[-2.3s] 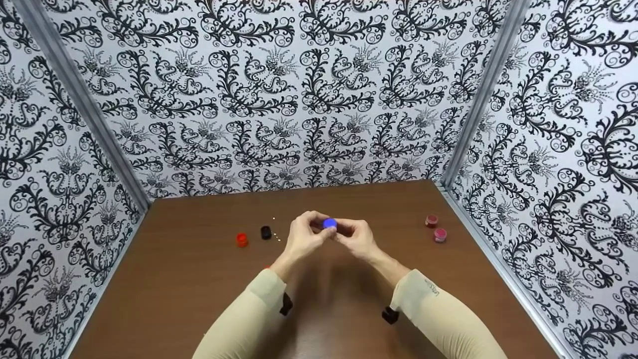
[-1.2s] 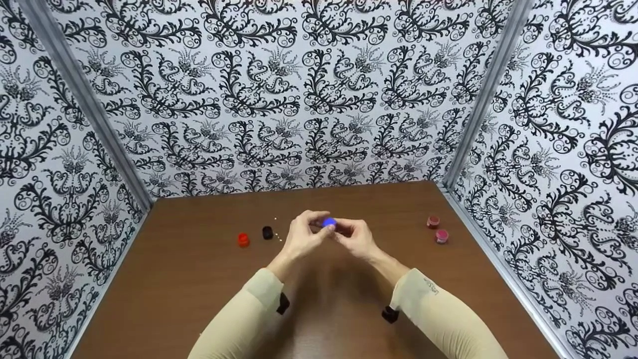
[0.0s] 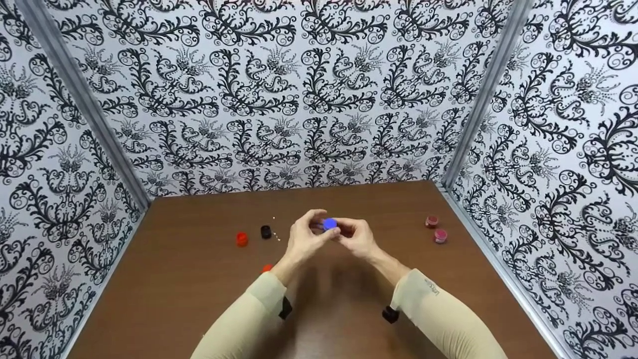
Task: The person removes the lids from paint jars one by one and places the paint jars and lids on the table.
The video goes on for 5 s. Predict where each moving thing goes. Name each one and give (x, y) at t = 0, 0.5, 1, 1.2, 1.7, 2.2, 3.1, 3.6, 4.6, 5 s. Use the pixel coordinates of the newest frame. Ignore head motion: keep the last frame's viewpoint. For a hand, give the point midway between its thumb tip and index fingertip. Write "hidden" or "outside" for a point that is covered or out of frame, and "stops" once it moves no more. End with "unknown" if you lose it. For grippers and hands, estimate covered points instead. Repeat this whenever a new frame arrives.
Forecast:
blue jar lid: (329, 223) (329, 223) (328, 225) (328, 225) (330, 226) (328, 228) (328, 226) (330, 227) (322, 224) (314, 226)
left hand: (335, 224) (334, 227) (332, 230) (332, 230) (335, 228) (334, 232) (333, 231) (334, 228) (327, 228) (320, 228)

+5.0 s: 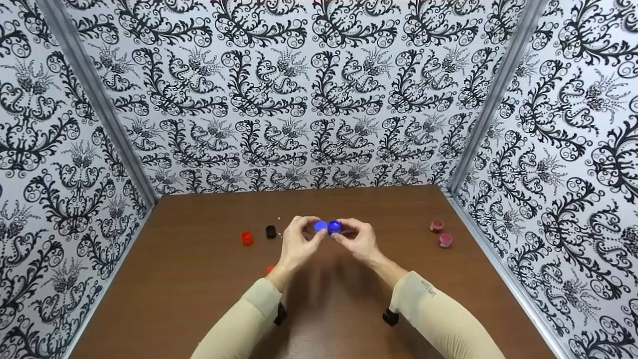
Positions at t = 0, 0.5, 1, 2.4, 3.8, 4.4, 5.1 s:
blue jar lid: (320, 226) (320, 236) (324, 250) (324, 262) hidden hidden hidden
left hand: (325, 229) (325, 240) (326, 254) (325, 267) (331, 255) (343, 257) (355, 259)
right hand: (335, 232) (333, 230) (331, 230) (332, 232) (340, 226) (365, 224) (397, 227)

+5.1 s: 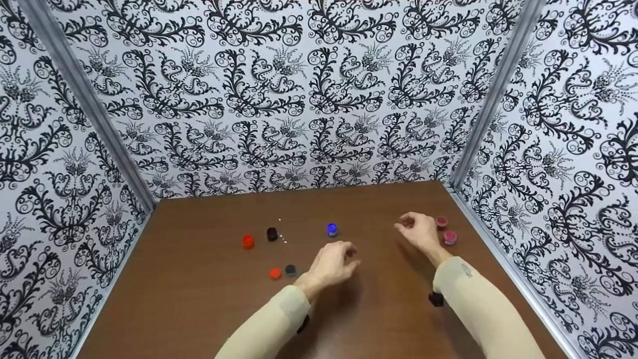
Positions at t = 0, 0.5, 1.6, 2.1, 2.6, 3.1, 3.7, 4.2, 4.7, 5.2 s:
magenta jar lid: (451, 235) hidden (449, 235) (449, 236) (446, 235) (431, 233) (407, 235) (391, 239) (377, 248) (364, 248)
magenta paint jar: (450, 241) hidden (448, 240) (449, 241) (447, 240) (432, 238) (408, 240) (392, 244) (378, 253) (366, 253)
left hand: (359, 261) (366, 262) (379, 270) (378, 270) (380, 265) (386, 253) (386, 245) (382, 243) (373, 249) (368, 252)
right hand: (400, 226) (428, 226) (447, 240) (447, 243) (444, 241) (429, 239) (407, 242) (389, 247) (377, 256) (364, 260)

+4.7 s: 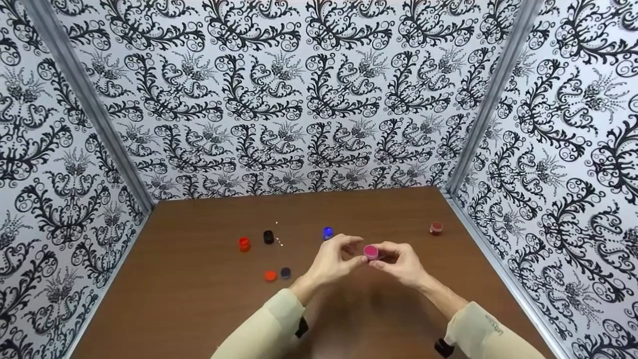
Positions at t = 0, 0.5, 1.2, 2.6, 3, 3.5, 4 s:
magenta jar lid: (371, 251) (357, 251) (351, 242) stops
magenta paint jar: (372, 256) (359, 256) (353, 247) stops
right hand: (371, 260) (358, 263) (351, 250) (354, 255) stops

